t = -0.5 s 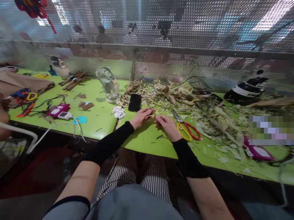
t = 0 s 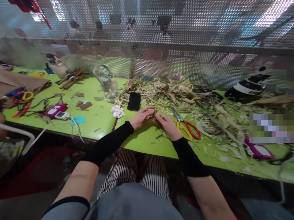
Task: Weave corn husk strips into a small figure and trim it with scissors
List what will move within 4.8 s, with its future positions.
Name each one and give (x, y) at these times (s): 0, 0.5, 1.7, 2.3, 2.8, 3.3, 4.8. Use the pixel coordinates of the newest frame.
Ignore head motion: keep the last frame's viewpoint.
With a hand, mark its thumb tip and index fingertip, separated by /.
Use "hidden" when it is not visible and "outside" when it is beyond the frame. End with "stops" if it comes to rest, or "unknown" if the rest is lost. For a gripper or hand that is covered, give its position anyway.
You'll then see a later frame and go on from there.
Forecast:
small woven corn husk piece: (155, 113) (156, 115) (167, 116) hidden hidden hidden hidden
large pale corn husk bunch: (183, 87) (183, 87) (183, 87) (183, 87) (183, 87) (183, 87) (198, 70)
left hand: (154, 110)/(154, 107) (158, 114)/(156, 113) (169, 132)/(164, 134) (169, 138)/(166, 138) (167, 135)/(166, 136) (158, 122)/(159, 116) (165, 129)/(167, 128)
right hand: (154, 114)/(154, 120) (153, 115)/(154, 120) (168, 109)/(166, 109) (158, 92)/(158, 91) (184, 107)/(185, 109) (207, 125)/(207, 128) (204, 66)/(207, 64)

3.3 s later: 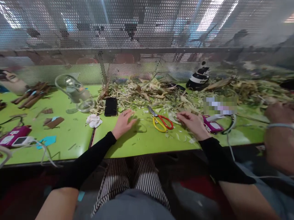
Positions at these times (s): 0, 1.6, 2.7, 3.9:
large pale corn husk bunch: (152, 85) (159, 69) (139, 115) (136, 113)
left hand: (136, 121)/(137, 115) (143, 126)/(145, 124) (135, 117)/(132, 112) (138, 118)/(129, 104)
right hand: (174, 114)/(175, 116) (162, 65)/(164, 62) (146, 114)/(144, 109) (142, 117)/(144, 117)

